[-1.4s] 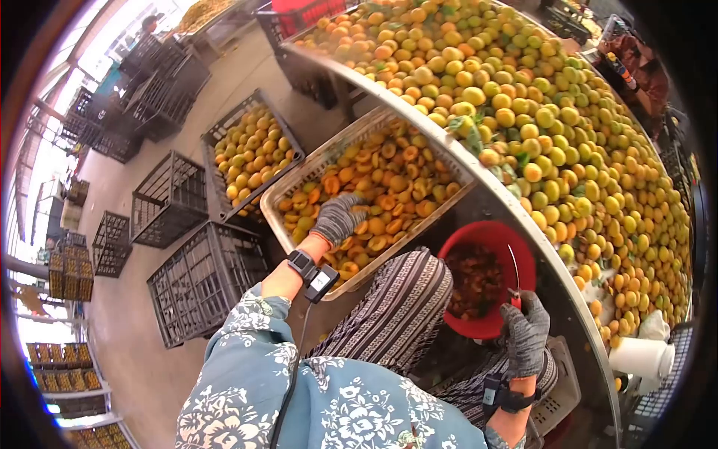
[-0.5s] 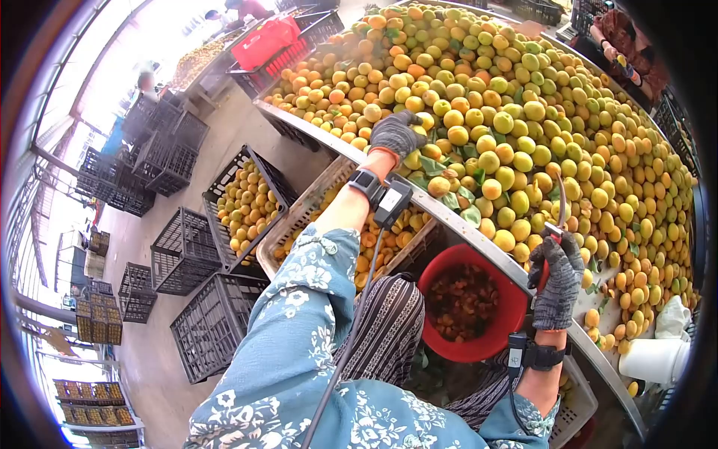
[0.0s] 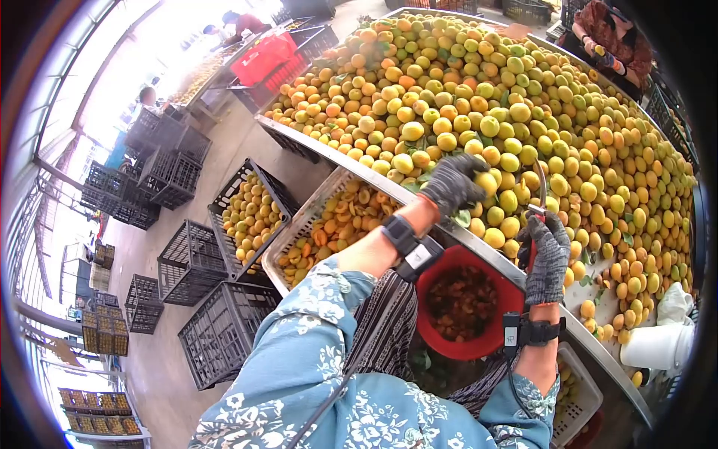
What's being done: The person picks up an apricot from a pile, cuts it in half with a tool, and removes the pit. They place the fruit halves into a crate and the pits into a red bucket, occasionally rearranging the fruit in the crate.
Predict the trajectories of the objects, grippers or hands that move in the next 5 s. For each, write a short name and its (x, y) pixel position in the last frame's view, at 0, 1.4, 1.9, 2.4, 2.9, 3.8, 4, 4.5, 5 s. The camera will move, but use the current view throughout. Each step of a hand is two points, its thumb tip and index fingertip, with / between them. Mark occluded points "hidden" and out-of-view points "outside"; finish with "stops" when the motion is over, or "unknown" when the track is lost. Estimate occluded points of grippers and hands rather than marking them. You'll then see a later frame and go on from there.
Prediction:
curved knife with red handle: (537, 209) (530, 209) (522, 216) (511, 218) (515, 214) (523, 214) (518, 218) (526, 211) (518, 217)
yellow apricot: (485, 184) (502, 165) (505, 180) (500, 180) (501, 185) (511, 194) (507, 184) (515, 190) (512, 198)
left hand: (486, 195)/(489, 167) (500, 176)/(499, 148) (511, 193)/(511, 171) (506, 187)/(506, 165) (505, 191)/(507, 171) (520, 194)/(517, 188) (511, 183)/(510, 179) (521, 193)/(525, 183) (511, 184)/(516, 184)
right hand: (535, 218)/(533, 212) (536, 215)/(524, 213) (522, 225)/(515, 222) (510, 224)/(504, 223) (512, 222)/(507, 222) (516, 224)/(512, 221) (513, 225)/(509, 226) (520, 219)/(515, 218) (510, 232)/(512, 223)

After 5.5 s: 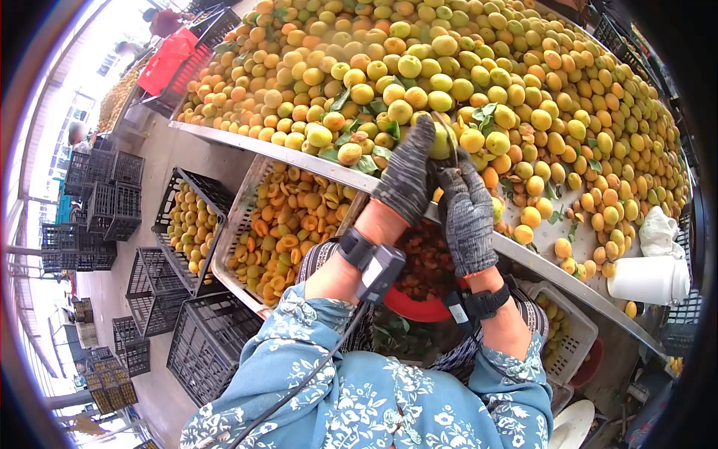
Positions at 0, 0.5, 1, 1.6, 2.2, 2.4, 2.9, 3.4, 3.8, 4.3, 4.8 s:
yellow apricot: (439, 139) (449, 147) (440, 142) (450, 149) (448, 146) (454, 146) (451, 147) (451, 144) (450, 145) (446, 147) (425, 130)
left hand: (431, 129)/(449, 131) (447, 139)/(449, 127) (428, 133)/(441, 125) (454, 145)/(453, 137) (437, 136)/(452, 134) (436, 135)/(452, 137) (442, 143)/(447, 130) (431, 123)/(448, 125) (433, 145)/(445, 122) (432, 138)/(446, 125) (408, 116)/(420, 111)
right hand: (446, 177)/(444, 169) (453, 196)/(452, 171) (446, 193)/(446, 179) (451, 198)/(451, 175) (446, 188)/(443, 170) (454, 187)/(450, 166) (449, 187)/(447, 170) (447, 185)/(445, 167) (447, 176)/(457, 163) (436, 174)/(437, 157) (444, 183)/(444, 171)

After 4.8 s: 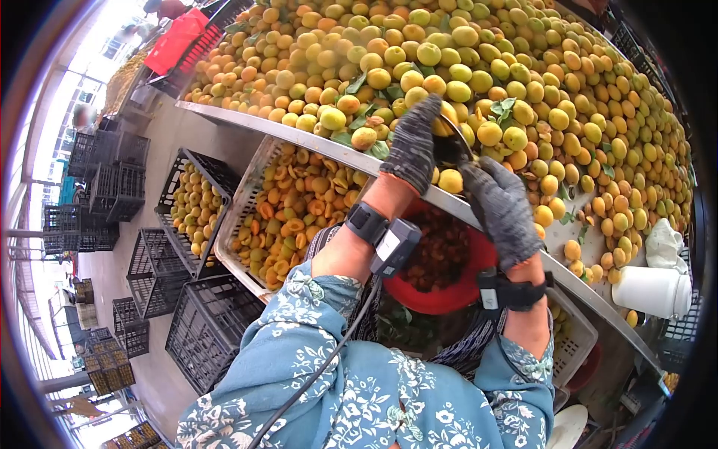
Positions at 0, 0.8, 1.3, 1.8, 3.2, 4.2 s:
curved knife with red handle: (469, 157) (509, 133) (521, 142) (549, 142) (526, 142) (582, 155)
yellow apricot: (444, 119) (483, 138) (489, 141) (518, 151) (498, 160) (479, 157)
left hand: (428, 103)/(440, 99) (477, 137)/(480, 141) (497, 178)/(498, 150) (482, 153)/(501, 146) (331, 167)/(339, 143) (493, 182)/(492, 140)
right hand: (463, 174)/(462, 162) (494, 144)/(498, 130) (505, 148)/(502, 141) (539, 146)/(528, 139) (516, 153)/(506, 149) (558, 150)/(547, 149)

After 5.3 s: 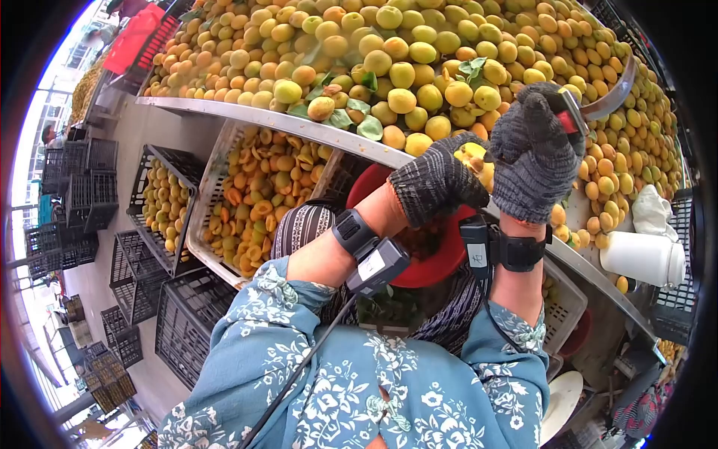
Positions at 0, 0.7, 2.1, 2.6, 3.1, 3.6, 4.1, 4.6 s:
curved knife with red handle: (577, 112) (569, 114) (559, 125) (553, 131) (501, 97) (486, 101) (490, 168) (552, 120)
yellow apricot: (475, 163) (471, 163) (478, 178) (487, 175) (454, 120) (458, 126) (427, 111) (242, 162)
left hand: (479, 203)/(482, 198) (468, 210)/(481, 193) (482, 209)/(495, 160) (485, 179)/(491, 151) (465, 130)/(453, 101) (449, 139)/(446, 113) (450, 145)/(444, 99) (261, 125)/(255, 116)
right hand: (529, 94)/(535, 91) (525, 98)/(524, 97) (536, 110)/(524, 121) (540, 118)/(531, 128) (470, 114)/(473, 110) (464, 123)/(470, 112) (476, 196)/(470, 184) (527, 114)/(523, 113)

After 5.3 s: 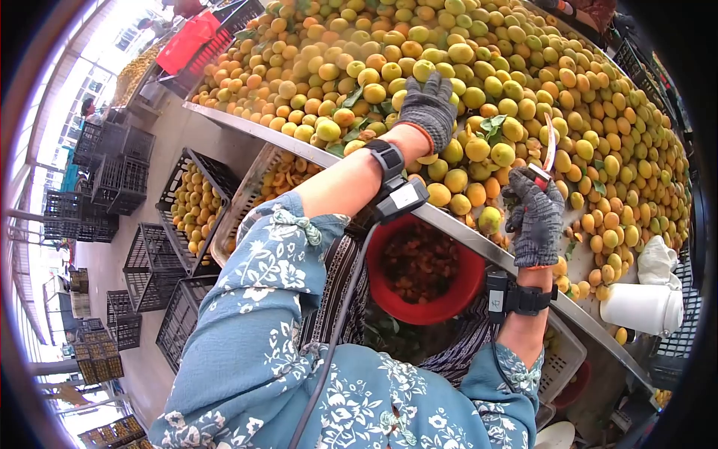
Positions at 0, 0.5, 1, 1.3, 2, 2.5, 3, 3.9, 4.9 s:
curved knife with red handle: (542, 172) (541, 176) (544, 176) (531, 174) (453, 175) (457, 178) (454, 177) (464, 174) (450, 181)
green-yellow apricot: hidden hidden (427, 108) (411, 119) (420, 142) (425, 144) (428, 150) (448, 158) (432, 139)
left hand: (450, 121)/(448, 101) (457, 113)/(453, 101) (446, 117)/(425, 95) (398, 107)/(406, 105) (420, 146)/(435, 121) (421, 144)/(437, 125) (423, 144)/(444, 131) (443, 150)/(458, 140) (413, 125)/(430, 127)
right hand: (520, 172)/(521, 166) (520, 177)/(522, 173) (523, 175)/(523, 171) (507, 175)/(508, 170) (455, 178)/(448, 181) (458, 180)/(450, 185) (452, 182)/(448, 183) (453, 194)/(455, 181) (444, 189)/(438, 188)

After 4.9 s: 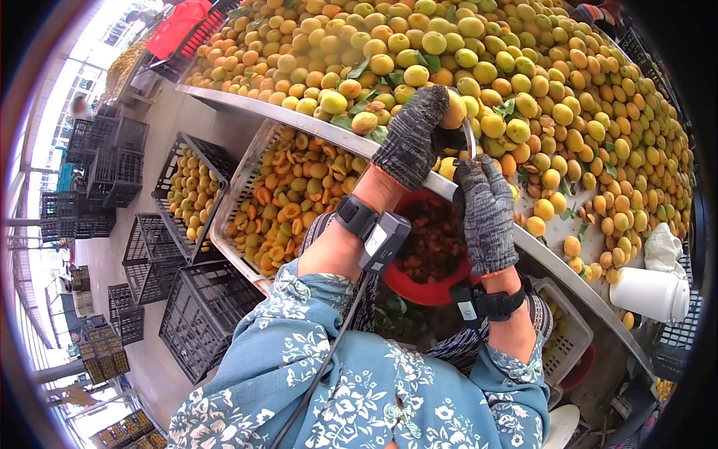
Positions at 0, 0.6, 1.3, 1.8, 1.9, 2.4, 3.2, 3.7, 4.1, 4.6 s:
curved knife with red handle: (471, 154) (481, 149) (488, 149) (486, 147) (487, 148) (482, 151) (481, 152) (479, 148) (471, 148) (452, 143)
green-yellow apricot: (451, 110) (469, 124) (474, 132) (474, 132) (472, 132) (466, 133) (465, 138) (460, 122) (454, 131) (442, 129)
left hand: (431, 94)/(448, 97) (463, 117)/(472, 109) (473, 128)/(476, 121) (462, 118)/(476, 122) (458, 116)/(475, 123) (450, 110)/(473, 118) (457, 120)/(467, 118) (439, 102)/(463, 109) (449, 115)/(465, 115) (436, 105)/(446, 100)
right hand: (466, 162)/(458, 162) (470, 171)/(469, 151) (475, 171)/(472, 155) (473, 169)/(474, 153) (474, 167)/(474, 153) (468, 179)/(466, 155) (470, 185)/(467, 163) (469, 163)/(467, 153) (460, 158)/(466, 142) (446, 156)/(454, 141)

